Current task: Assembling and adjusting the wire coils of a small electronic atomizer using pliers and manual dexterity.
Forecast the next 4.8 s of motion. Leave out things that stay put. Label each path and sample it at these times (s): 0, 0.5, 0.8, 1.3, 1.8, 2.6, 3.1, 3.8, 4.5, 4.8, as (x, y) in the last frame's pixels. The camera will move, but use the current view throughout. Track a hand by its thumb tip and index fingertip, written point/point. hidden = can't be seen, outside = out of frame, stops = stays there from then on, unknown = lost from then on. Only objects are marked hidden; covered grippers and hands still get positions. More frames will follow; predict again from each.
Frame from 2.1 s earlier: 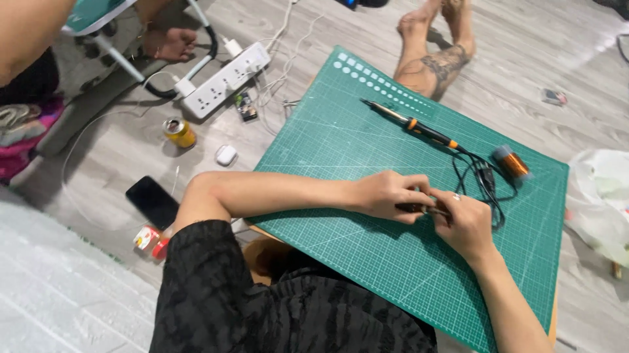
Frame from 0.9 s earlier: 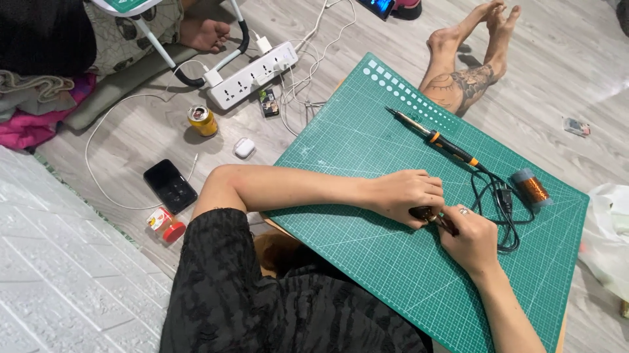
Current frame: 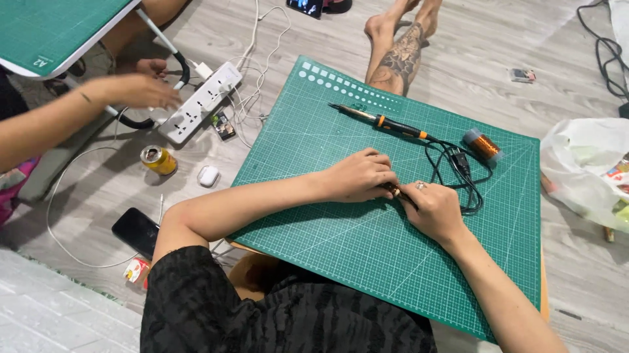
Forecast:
left hand: (392, 197)/(390, 186) (381, 194)/(391, 182) (382, 195)/(391, 182) (379, 195)/(389, 182) (387, 194)/(393, 180) (388, 190)/(397, 183) (393, 205)/(396, 185) (391, 198)/(392, 187) (382, 198)/(389, 189) (384, 198)/(390, 186)

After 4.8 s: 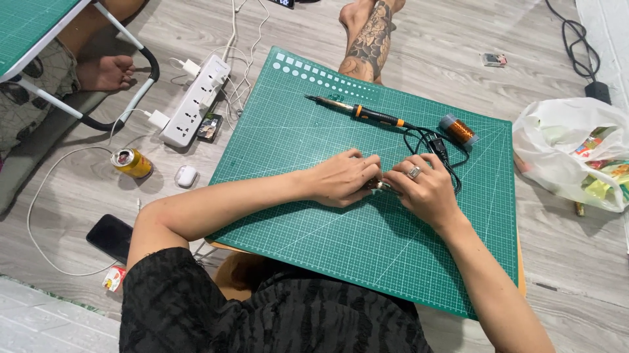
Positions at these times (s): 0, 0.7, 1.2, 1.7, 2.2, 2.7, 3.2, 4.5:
copper-wound motor armature: (371, 183) (374, 182) (369, 171) (366, 170) (365, 170) (366, 170) stops
black smartphone: (111, 237) (111, 237) (111, 237) (111, 237) (102, 220) (170, 102) (347, 127) (346, 129)
left hand: (366, 190)/(372, 178) (377, 187)/(375, 171) (329, 200)/(343, 163) (135, 237)/(90, 250) (138, 214)/(98, 235) (140, 116)/(172, 95) (312, 118)/(332, 105) (340, 163)/(341, 103)

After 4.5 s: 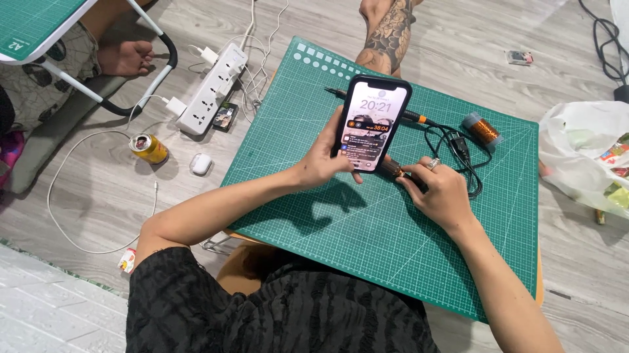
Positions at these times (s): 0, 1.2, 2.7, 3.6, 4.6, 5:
black smartphone: (371, 125) (374, 121) (372, 122) (371, 122) (353, 104) (324, 107)
left hand: (360, 160)/(364, 98) (367, 165)/(369, 98) (369, 164)/(359, 89) (362, 155)/(366, 93) (336, 123)/(344, 67) (297, 70)/(347, 72)

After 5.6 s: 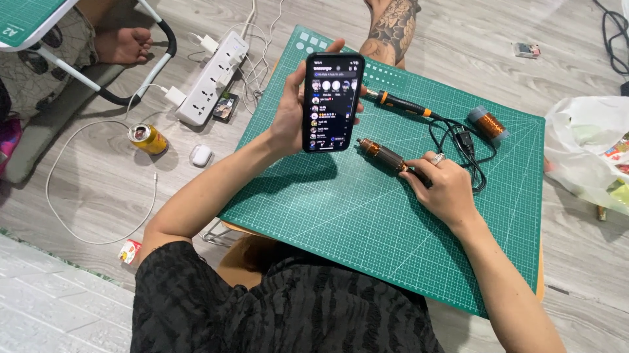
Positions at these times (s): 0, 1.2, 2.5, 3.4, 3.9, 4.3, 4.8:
copper-wound motor armature: (390, 159) (388, 156) (401, 158) (399, 140) (405, 161) (406, 171) (406, 167)
black smartphone: (332, 103) (135, 213) (145, 209) stops
left hand: (306, 60)/(341, 36) (106, 192)/(106, 209) (409, 170)/(405, 151) (412, 150)/(416, 133) (414, 172)/(422, 156) (411, 186)/(417, 166) (408, 179)/(410, 159)
right hand: (407, 172)/(410, 163) (404, 168)/(407, 159) (409, 163)/(412, 159) (413, 160)/(403, 157) (421, 162)/(409, 159) (425, 157)/(429, 160) (423, 160)/(433, 163)

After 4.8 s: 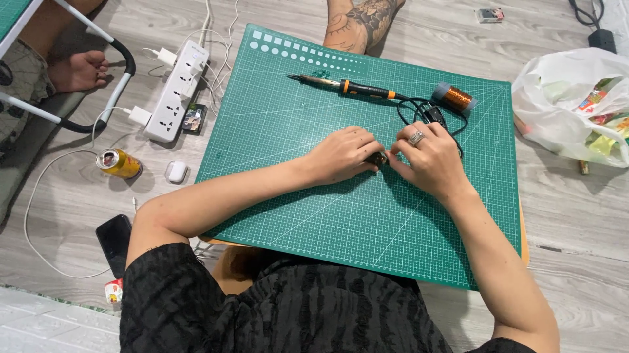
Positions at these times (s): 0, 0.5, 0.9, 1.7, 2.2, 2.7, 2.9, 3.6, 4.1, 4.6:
copper-wound motor armature: (374, 158) (372, 149) (370, 145) (378, 145) (379, 159) (372, 163) (372, 158) (366, 143) (362, 148) (365, 148)
left hand: (379, 169)/(377, 149) (376, 156)/(376, 150) (374, 150)/(374, 149) (377, 151)/(382, 149) (382, 167)/(389, 161) (378, 172)/(379, 158) (378, 165)/(381, 154) (378, 156)/(380, 131) (371, 156)/(367, 140) (381, 156)/(383, 141)
right hand: (389, 148)/(399, 149) (384, 153)/(388, 154) (392, 158)/(390, 153) (391, 150)/(381, 146) (396, 150)/(400, 149) (388, 159)/(394, 157) (386, 156)/(390, 157) (381, 151)/(380, 136) (378, 147)/(377, 136) (384, 150)/(382, 133)

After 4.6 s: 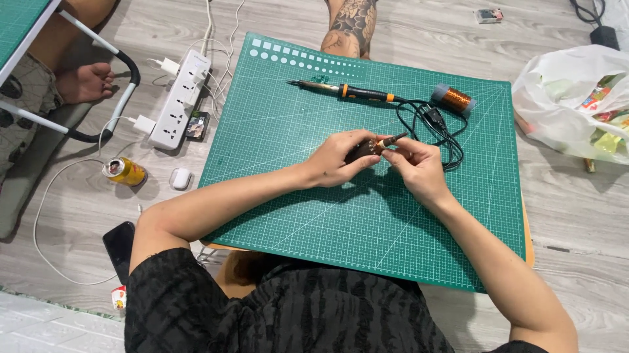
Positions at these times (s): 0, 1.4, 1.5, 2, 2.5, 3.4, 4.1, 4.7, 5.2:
copper-wound motor armature: (364, 150) (370, 147) (371, 148) (370, 149) (376, 150) (376, 151) (373, 155) stops
left hand: (380, 157)/(381, 142) (378, 158)/(382, 137) (378, 158)/(385, 137) (379, 161)/(384, 136) (378, 160)/(385, 143) (377, 161)/(386, 142) (381, 171)/(384, 146) stops
right hand: (382, 151)/(380, 135) (392, 143)/(386, 128) (392, 144)/(385, 129) (394, 144)/(394, 131) (396, 143)/(391, 132) (394, 142)/(390, 133) (394, 149)/(398, 140) (396, 151)/(395, 140) (392, 155)/(392, 143)

